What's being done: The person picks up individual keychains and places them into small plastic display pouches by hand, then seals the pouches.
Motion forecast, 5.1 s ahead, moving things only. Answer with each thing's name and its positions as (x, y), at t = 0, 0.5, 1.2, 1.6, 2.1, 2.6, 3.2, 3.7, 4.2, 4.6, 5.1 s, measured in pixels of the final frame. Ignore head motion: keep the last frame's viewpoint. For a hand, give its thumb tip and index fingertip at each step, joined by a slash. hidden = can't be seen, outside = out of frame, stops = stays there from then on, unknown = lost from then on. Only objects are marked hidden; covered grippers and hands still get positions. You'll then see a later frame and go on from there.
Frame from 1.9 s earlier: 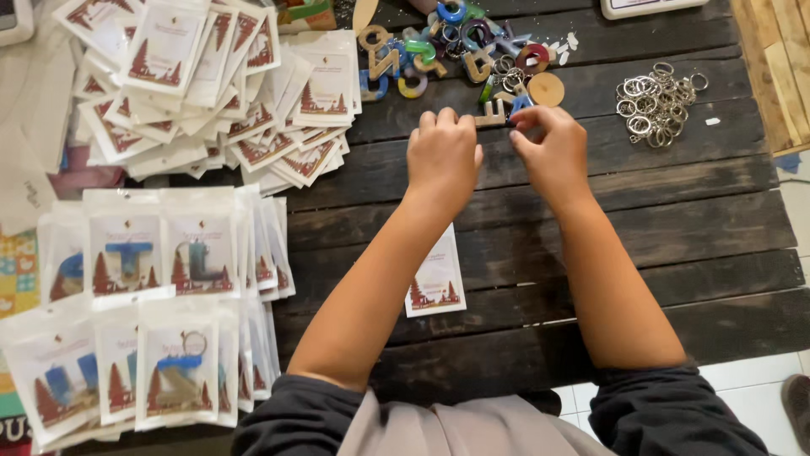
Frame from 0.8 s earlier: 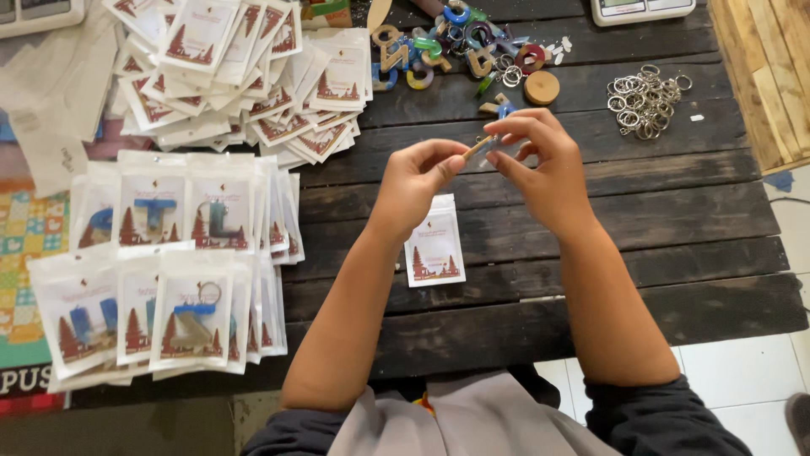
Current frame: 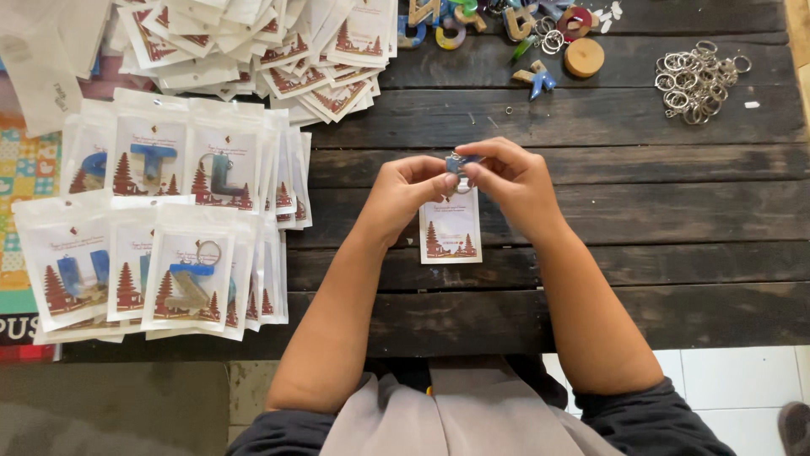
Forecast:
blue and wood letter E keychain: (458, 170) (453, 159) (464, 169) (455, 160) (452, 157) (459, 168) (466, 185) (472, 179) (478, 171) (493, 155) (532, 154)
left hand: (458, 178)/(457, 167) (446, 167)/(446, 158) (460, 180)/(460, 162) (454, 169)/(450, 157) (451, 167)/(445, 156) (460, 180)/(453, 165) (467, 200)/(462, 175) (450, 178)/(447, 162) (440, 194)/(432, 169) (455, 178)/(450, 153) (460, 176)/(451, 158)
right hand: (466, 169)/(463, 150) (474, 170)/(481, 142) (478, 166)/(475, 149) (460, 190)/(458, 174) (465, 179)/(454, 175) (484, 159)/(469, 164) (471, 179)/(467, 165) (480, 168)/(477, 159) (489, 161)/(488, 150) (504, 143)/(501, 133) (540, 133)/(534, 134)

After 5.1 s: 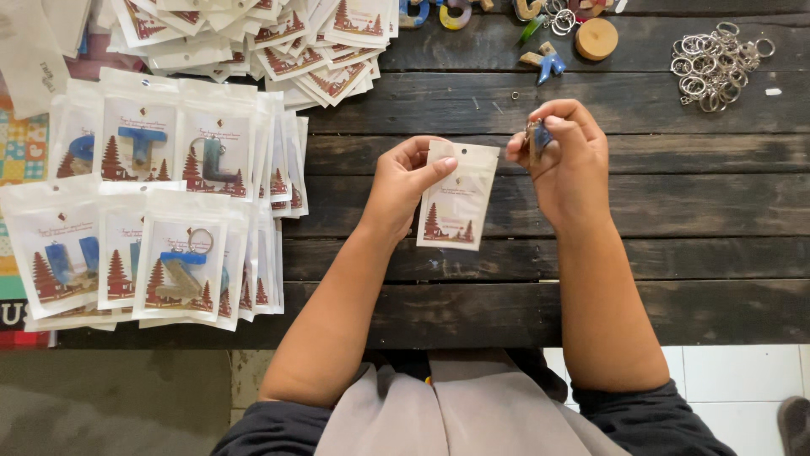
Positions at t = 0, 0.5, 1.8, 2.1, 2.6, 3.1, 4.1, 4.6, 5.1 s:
blue and wood letter E keychain: (537, 142) (519, 158) (496, 171) (503, 168) (510, 164) hidden hidden (530, 160) (498, 154)
white printed display pouch: (457, 195) (454, 196) (449, 201) (452, 202) (451, 206) (452, 204) (452, 202) (453, 195) (442, 182)
left hand: (461, 164)/(452, 145) (462, 164)/(457, 146) (432, 136)/(479, 151) (435, 143)/(478, 156) (444, 139)/(488, 155) (441, 138)/(484, 151) (455, 144)/(483, 155) (437, 134)/(486, 149) (410, 123)/(471, 136)
right hand: (546, 120)/(539, 120) (474, 154)/(484, 146) (473, 156)/(475, 156) (471, 154)/(471, 148) (470, 173)/(480, 166) (470, 160)/(470, 161) (479, 172)/(481, 167) (536, 114)/(514, 125) (507, 142)/(506, 122)

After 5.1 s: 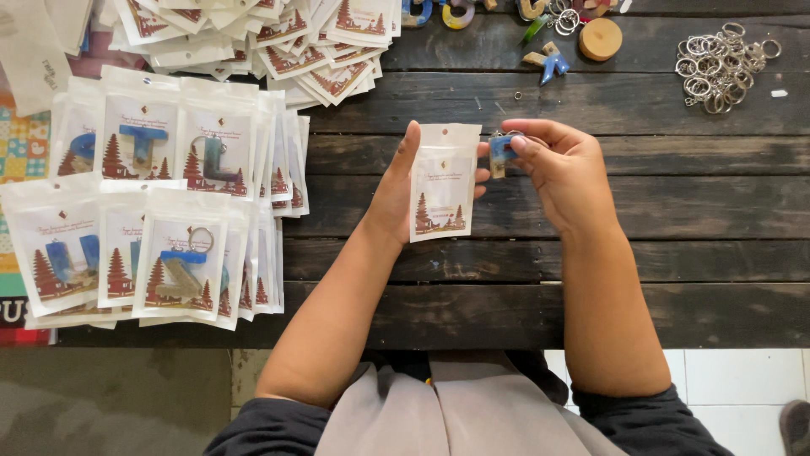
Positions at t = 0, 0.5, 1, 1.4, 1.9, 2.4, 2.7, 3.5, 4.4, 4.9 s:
blue and wood letter E keychain: (500, 153) (517, 144) (494, 149) (477, 172) (465, 186) (456, 196) (454, 208) (456, 212) (456, 215) (467, 195)
white printed display pouch: (444, 181) (454, 194) (460, 206) (457, 204) (455, 203) (453, 200) (453, 205) (454, 201) (456, 201) (476, 179)
left hand: (413, 122)/(473, 135) (439, 137)/(478, 136) (459, 154)/(488, 151) (455, 155)/(486, 141) (449, 152)/(483, 140) (441, 140)/(482, 138) (444, 142)/(486, 139) (444, 140)/(487, 137) (437, 132)/(477, 143) (454, 150)/(486, 172)
right hand: (510, 141)/(508, 122) (528, 131)/(533, 116) (507, 139)/(521, 123) (488, 164)/(503, 147) (478, 171)/(488, 171) (464, 192)/(473, 163) (466, 190)/(475, 167) (472, 219)/(475, 175) (474, 211)/(483, 188) (483, 194)/(501, 173)

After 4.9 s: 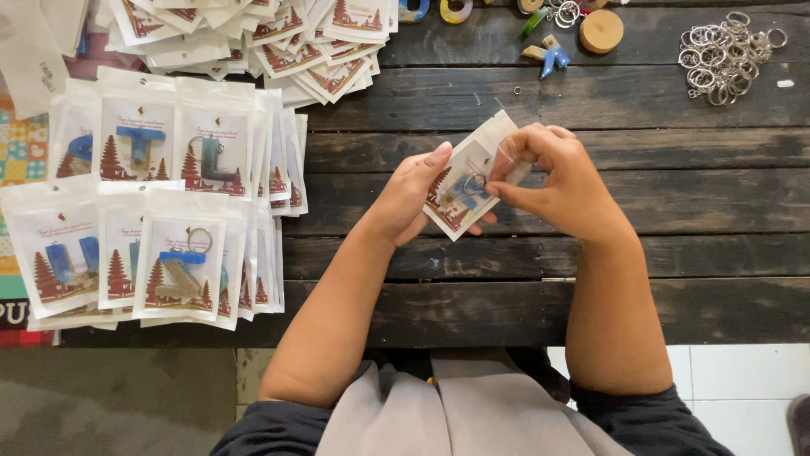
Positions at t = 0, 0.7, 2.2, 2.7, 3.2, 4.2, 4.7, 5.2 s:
blue and wood letter E keychain: (466, 193) (473, 176) (466, 197) (460, 195) (459, 198) (460, 186) (461, 196) (460, 194)
white printed display pouch: (475, 176) (480, 152) (466, 181) (461, 177) (458, 180) (462, 168) (461, 177) (462, 177)
left hand: (453, 147)/(485, 168) (469, 165)/(488, 140) (466, 150)/(460, 158) (467, 149)/(456, 146) (461, 149)/(459, 148) (442, 141)/(444, 139) (435, 139)/(442, 144) (427, 138)/(438, 139)
right hand: (483, 191)/(500, 169) (504, 141)/(533, 88) (472, 144)/(478, 149) (489, 143)/(480, 145) (482, 142)/(476, 149) (497, 137)/(502, 138) (503, 137)/(498, 146) (502, 136)/(497, 145)

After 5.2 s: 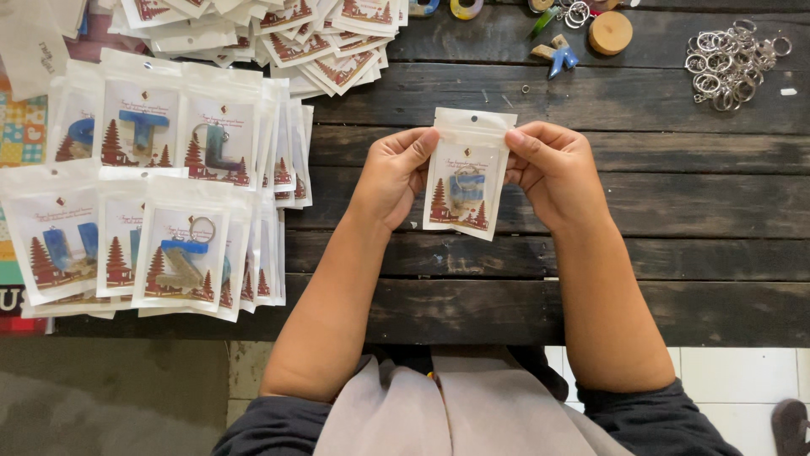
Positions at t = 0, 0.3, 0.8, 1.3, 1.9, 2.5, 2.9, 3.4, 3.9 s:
blue and wood letter E keychain: (466, 190) (466, 186) (449, 187) (283, 217) (45, 129) (81, 140) stops
white printed display pouch: (468, 174) (469, 168) (453, 171) (284, 197) (41, 109) (77, 126) stops
left hand: (435, 133)/(446, 135) (435, 129)/(442, 133) (428, 133)/(424, 133) (231, 209)/(199, 147) outside (39, 136)/(28, 113) outside (253, 117)/(251, 81) (387, 44)/(383, 4)
right hand: (511, 133)/(505, 142) (509, 132)/(505, 140) (483, 146)/(490, 141) (321, 162)/(324, 126) (51, 77)/(51, 50) (83, 95)/(85, 66) (89, 92)/(79, 69) (299, 81)/(285, 74) (407, 4)/outside

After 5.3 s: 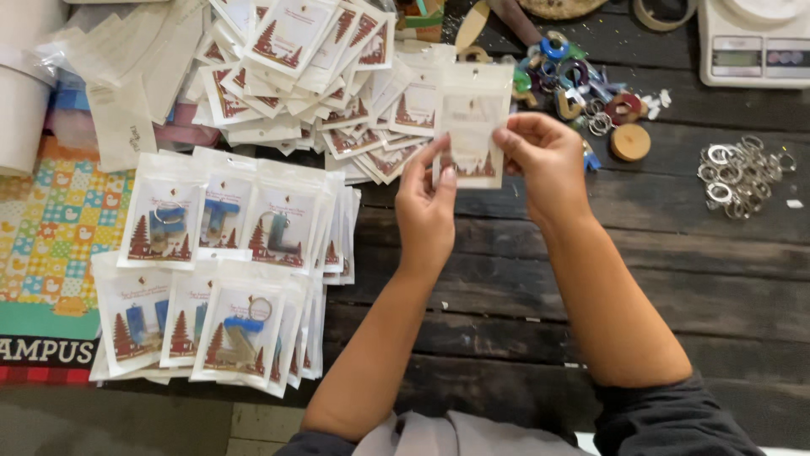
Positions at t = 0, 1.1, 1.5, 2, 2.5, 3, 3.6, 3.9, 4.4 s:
white printed display pouch: (472, 125) (484, 282) (483, 281) (484, 290) stops
blue and wood letter K keychain: (590, 157) (590, 157) (590, 157) (590, 157) (596, 164) (602, 172) (598, 200) (528, 259) (487, 271)
left hand: (446, 170)/(445, 136) (477, 323)/(474, 301) (481, 323)/(477, 296) (566, 231)/(581, 215) (568, 170)/(603, 149) (572, 159)/(592, 151) (610, 213)/(602, 188) (524, 252)/(525, 239) (476, 257)/(478, 249)
right hand: (497, 132)/(504, 123) (505, 308)/(513, 295) (510, 303)/(514, 291) (574, 258)/(568, 241) (602, 168)/(608, 156) (610, 160)/(607, 148) (625, 199)/(622, 190) (543, 247)/(544, 236) (505, 270)/(505, 255)

